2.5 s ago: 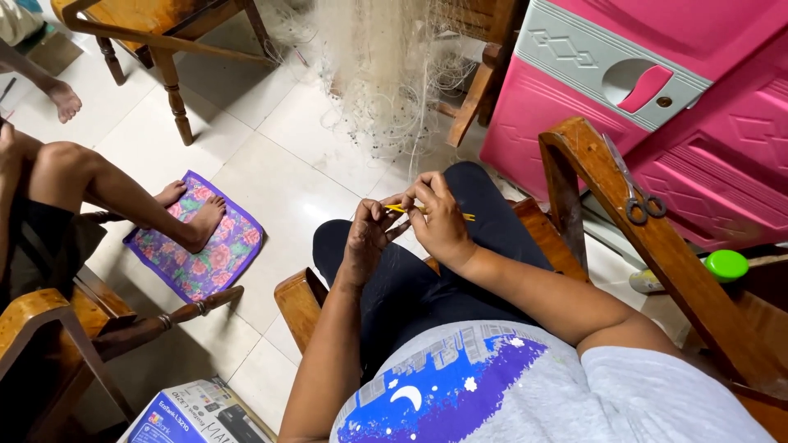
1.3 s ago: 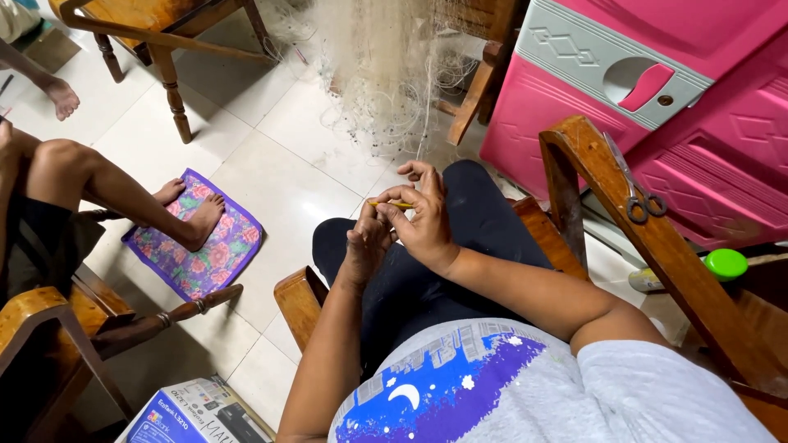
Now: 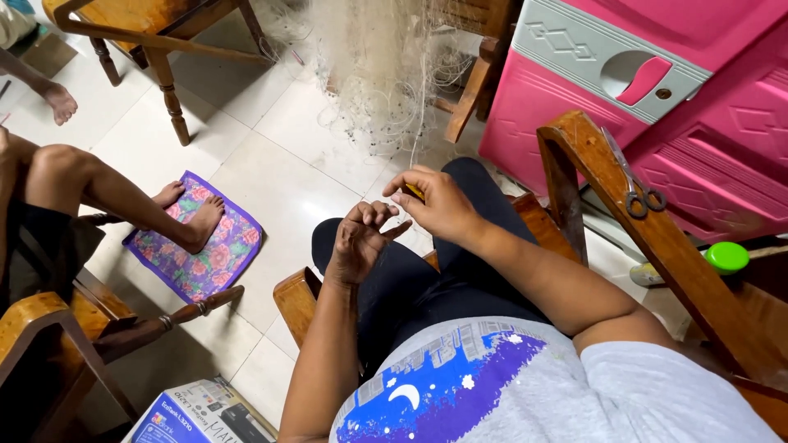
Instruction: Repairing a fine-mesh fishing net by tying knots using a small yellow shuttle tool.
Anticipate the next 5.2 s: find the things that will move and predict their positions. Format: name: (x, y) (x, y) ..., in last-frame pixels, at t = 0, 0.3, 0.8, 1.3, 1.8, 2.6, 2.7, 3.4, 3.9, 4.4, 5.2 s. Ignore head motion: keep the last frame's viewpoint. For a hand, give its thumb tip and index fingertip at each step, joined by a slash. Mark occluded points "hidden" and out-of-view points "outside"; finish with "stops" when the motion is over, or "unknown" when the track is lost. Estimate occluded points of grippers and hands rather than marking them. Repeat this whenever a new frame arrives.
yellow netting shuttle: (415, 191) (406, 199) (437, 206) (467, 189) (436, 242) (379, 211) (379, 216) (407, 196) (414, 191) (409, 202) (405, 198)
left hand: (338, 243)/(365, 220) (346, 249)/(374, 225) (375, 248)/(387, 204) (365, 256)/(393, 192) (341, 252)/(385, 186) (366, 283)/(361, 173) (370, 282)/(360, 172) (383, 220)/(383, 213) (385, 218)/(378, 212) (389, 216)/(377, 216) (393, 218)/(386, 194)
right hand: (392, 196)/(386, 192) (383, 209)/(383, 207) (398, 205)/(404, 200) (430, 207)/(432, 206) (416, 254)/(416, 253) (375, 236)/(366, 228) (372, 245)/(369, 237) (389, 208)/(391, 203) (398, 206)/(395, 206) (393, 214)/(390, 213) (391, 205)/(388, 203)

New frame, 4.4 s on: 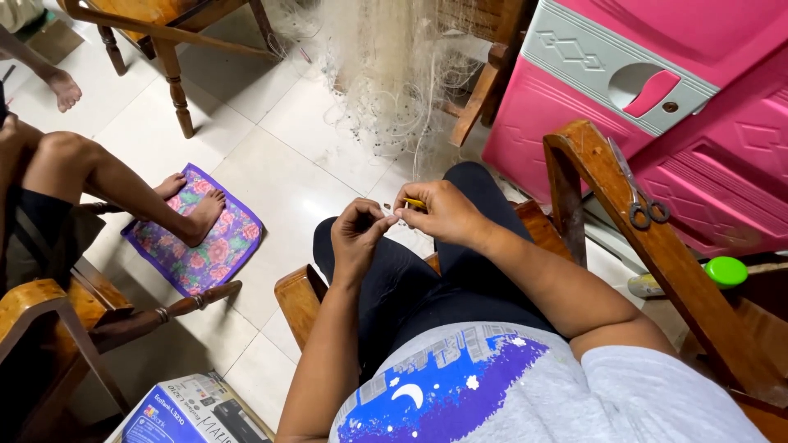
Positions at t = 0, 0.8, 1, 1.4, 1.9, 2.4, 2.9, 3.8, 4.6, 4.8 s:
yellow netting shuttle: (416, 203) (412, 199) (412, 194) (404, 192) (409, 187) (398, 176) (392, 158) (367, 139) (361, 180) (368, 182)
left hand: (395, 216)/(383, 216) (399, 219)/(392, 195) (379, 204)/(381, 202) (338, 203)/(344, 214) (329, 203)/(338, 213) (335, 203)/(344, 212) (334, 201)/(349, 210) (318, 204)/(331, 210) (327, 204)/(337, 212) (338, 205)/(344, 218)
right hand: (399, 215)/(397, 214) (397, 205)/(395, 203) (395, 202)/(391, 198) (379, 206)/(376, 203) (384, 197)/(382, 193) (410, 191)/(381, 181) (365, 167)/(355, 178) (355, 160)/(350, 170) (363, 203)/(359, 206) (370, 205)/(367, 207)

